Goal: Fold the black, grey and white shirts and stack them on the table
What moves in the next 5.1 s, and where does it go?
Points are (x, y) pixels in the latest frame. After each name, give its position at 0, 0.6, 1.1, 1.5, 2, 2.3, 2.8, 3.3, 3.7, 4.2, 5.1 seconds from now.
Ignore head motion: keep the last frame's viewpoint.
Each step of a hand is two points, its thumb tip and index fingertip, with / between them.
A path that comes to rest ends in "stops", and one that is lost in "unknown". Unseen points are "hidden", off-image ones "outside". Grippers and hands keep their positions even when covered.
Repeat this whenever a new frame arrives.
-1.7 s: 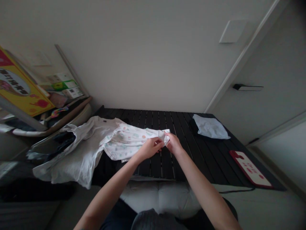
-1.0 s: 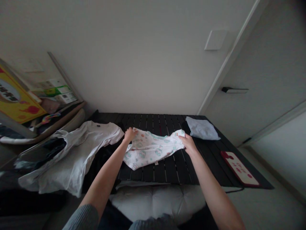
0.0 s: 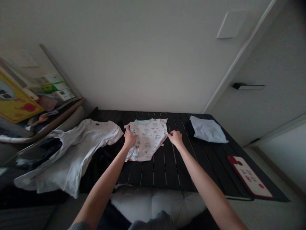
white patterned child's shirt: (147, 137) (147, 139) (152, 142) (157, 154) (157, 153) (156, 153) (160, 153) (160, 153) (160, 153) (159, 156) (160, 156)
left hand: (135, 136)/(130, 127) (132, 147)/(132, 148) (135, 156)/(133, 152) (132, 160)/(131, 162) (140, 153)/(141, 148) (129, 145)/(130, 144) (136, 133)/(133, 132) unknown
right hand: (169, 134)/(170, 133) (164, 132)/(163, 132) (171, 142)/(171, 135) (181, 153)/(181, 150) (177, 137)/(183, 136) (182, 137)/(184, 134) (181, 136)/(187, 135) (183, 132)/(185, 129) (179, 129)/(177, 127) (166, 134)/(162, 128) (169, 132)/(167, 125)

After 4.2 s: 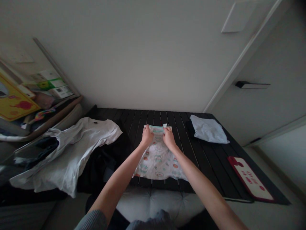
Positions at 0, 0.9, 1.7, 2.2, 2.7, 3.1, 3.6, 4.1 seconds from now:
white patterned child's shirt: (158, 155) (159, 155) (159, 156) (159, 160) (159, 157) (159, 157) (158, 166) (158, 150)
left hand: (151, 133)/(150, 125) (150, 139)/(153, 135) (141, 168)/(142, 157) (135, 169)/(137, 169) (150, 179)/(151, 175) (138, 182)/(147, 174) (142, 183)/(147, 181) (144, 135)/(146, 136)
right hand: (165, 134)/(161, 127) (168, 131)/(166, 124) (174, 153)/(176, 155) (183, 165)/(182, 165) (168, 180)/(167, 176) (184, 185)/(171, 177) (181, 184)/(177, 182) (170, 138)/(170, 138)

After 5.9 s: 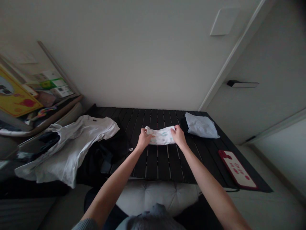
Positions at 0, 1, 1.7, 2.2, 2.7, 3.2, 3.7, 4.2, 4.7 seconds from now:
white patterned child's shirt: (161, 136) hidden (202, 125) stops
plain white T-shirt: (71, 148) (71, 148) (71, 148) (68, 148) (68, 149) (100, 152) (137, 153) (142, 153) (144, 138)
left hand: (151, 135)/(149, 131) (184, 129)/(182, 117) (154, 130)/(154, 121) (118, 132)/(119, 127) (107, 128)/(109, 128) (145, 142)/(147, 139) (120, 132)/(117, 124) (119, 127)/(119, 126) (127, 119)/(123, 112)

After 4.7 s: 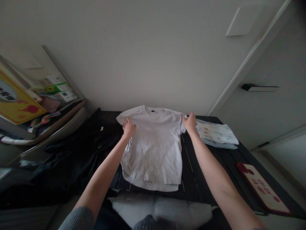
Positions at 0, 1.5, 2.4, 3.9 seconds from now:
plain white T-shirt: (153, 147) (153, 152) (154, 155) (160, 161)
left hand: (134, 125)/(130, 118) (119, 156)/(120, 156) (132, 169)/(130, 156) (125, 177)/(124, 183)
right hand: (184, 117)/(189, 113) (175, 174)/(173, 160) (189, 166)/(180, 153) (207, 184)/(200, 184)

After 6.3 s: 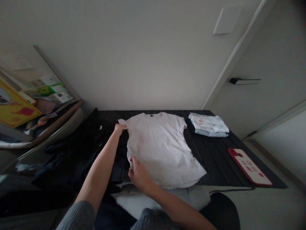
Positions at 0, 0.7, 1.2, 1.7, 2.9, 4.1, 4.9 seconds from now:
plain white T-shirt: (159, 148) (168, 147) (171, 147) (171, 147) (167, 147) (160, 151) (160, 153)
left hand: (129, 124)/(124, 121) (152, 119)/(152, 110) (162, 127)/(164, 118) (161, 125)/(160, 119) (207, 173)/(205, 162) (159, 178)/(163, 168) (141, 190)/(152, 175)
right hand: (133, 170)/(129, 163) (150, 167)/(148, 161) (151, 167)/(152, 161) (155, 170)/(152, 162) (181, 129)/(181, 127) (155, 134)/(151, 129) (179, 193)/(166, 168)

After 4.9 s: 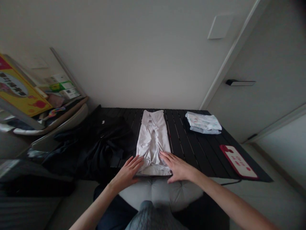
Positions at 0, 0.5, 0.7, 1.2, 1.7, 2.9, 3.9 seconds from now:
plain white T-shirt: (153, 143) (154, 149) (156, 155) (156, 138) (156, 142) (202, 120) (202, 124)
left hand: (135, 175)/(145, 163) (136, 179)/(146, 176) (141, 175)/(142, 178) (143, 124)/(142, 124) (147, 136)/(141, 132) (189, 120)/(181, 106) (140, 134)/(139, 129)
right hand: (169, 179)/(158, 157) (177, 178)/(171, 177) (183, 176)/(180, 173) (165, 123)/(165, 120) (162, 135)/(165, 137) (209, 111)/(216, 105) (172, 128)/(173, 125)

